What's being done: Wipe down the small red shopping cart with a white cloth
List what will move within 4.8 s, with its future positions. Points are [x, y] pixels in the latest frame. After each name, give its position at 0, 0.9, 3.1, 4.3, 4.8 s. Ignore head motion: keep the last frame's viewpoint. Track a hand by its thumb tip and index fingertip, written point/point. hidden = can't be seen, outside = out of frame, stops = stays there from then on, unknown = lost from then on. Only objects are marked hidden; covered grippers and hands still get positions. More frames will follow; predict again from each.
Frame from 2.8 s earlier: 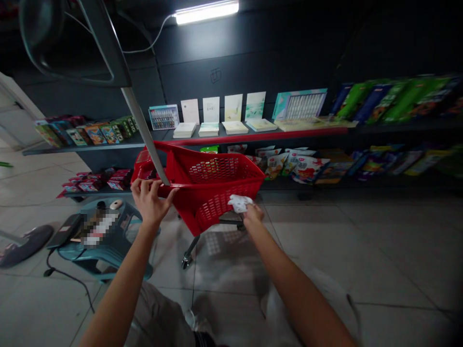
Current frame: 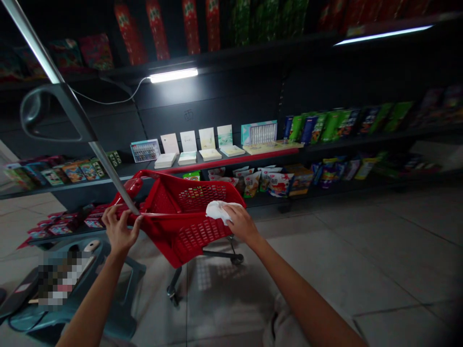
small red shopping cart: [184, 217] [177, 219] [170, 216] [174, 217] [177, 222]
white cloth: [219, 210] [204, 234] [214, 255] [232, 219] [225, 207]
left hand: [142, 217]/[134, 214] [190, 218]/[165, 227] [170, 227]/[153, 225] [177, 227]/[158, 226] [165, 234]/[152, 226]
right hand: [230, 219]/[221, 206] [216, 238]/[206, 227] [209, 260]/[204, 256] [228, 230]/[225, 229] [229, 217]/[224, 211]

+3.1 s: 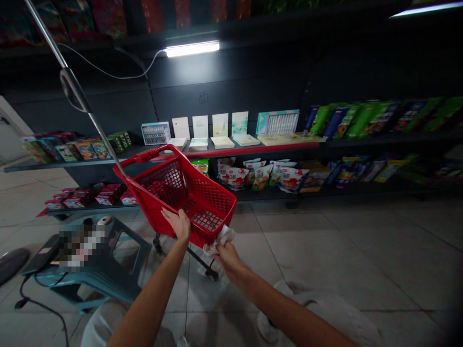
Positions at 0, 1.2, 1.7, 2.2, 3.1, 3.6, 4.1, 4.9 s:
small red shopping cart: [179, 200] [183, 201] [186, 207] [188, 218] [196, 223] [198, 226] [207, 228] [206, 232]
white cloth: [220, 241] [241, 209] [235, 196] [220, 200] [217, 200] [215, 176] [193, 189] [190, 207]
left hand: [179, 211]/[162, 207] [186, 211]/[167, 208] [174, 217]/[161, 208] [161, 224]/[164, 210] [171, 200]/[169, 194] [169, 201]/[168, 196] [175, 205]/[175, 201] [174, 207]/[174, 202]
right hand: [215, 245]/[210, 241] [235, 219]/[232, 218] [239, 206]/[234, 200] [225, 209]/[220, 202] [225, 211]/[222, 197] [224, 184]/[220, 171] [193, 201]/[185, 192] [200, 203]/[195, 197]

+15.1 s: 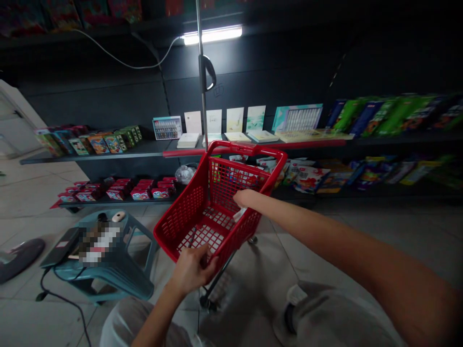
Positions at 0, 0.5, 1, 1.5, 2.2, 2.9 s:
small red shopping cart: [217, 212] [231, 208] [237, 209] [238, 206] [243, 197] [241, 193]
white cloth: [239, 213] [209, 235] [265, 204] [276, 181] [321, 187] [213, 232]
left hand: [215, 258]/[209, 264] [211, 249]/[204, 255] [210, 242]/[202, 251] [211, 234]/[206, 241] [217, 221]/[216, 226] [225, 210]/[217, 226]
right hand: [243, 208]/[242, 206] [216, 241]/[212, 236] [260, 200]/[262, 200] [289, 193]/[278, 177] [318, 197]/[321, 187] [217, 239]/[212, 235]

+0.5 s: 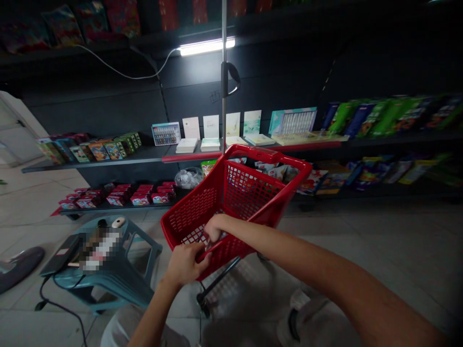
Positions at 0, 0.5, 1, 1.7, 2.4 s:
small red shopping cart: [228, 212] [234, 213] [235, 210] [240, 201] [238, 197]
white cloth: [207, 239] [262, 207] [271, 184] [315, 189] [211, 236]
left hand: [209, 254]/[203, 260] [208, 247]/[200, 256] [209, 239]/[205, 246] [215, 225]/[214, 230] [222, 214]/[216, 230]
right hand: [214, 246]/[210, 240] [256, 203]/[259, 203] [284, 196]/[273, 180] [313, 200]/[315, 190] [216, 244]/[210, 240]

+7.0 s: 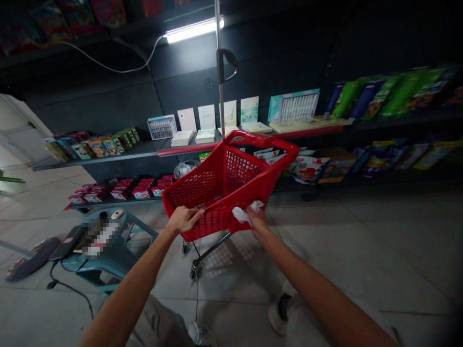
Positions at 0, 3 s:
small red shopping cart: [221, 190] [205, 189]
left hand: [202, 211]/[195, 222] [196, 192]/[191, 202]

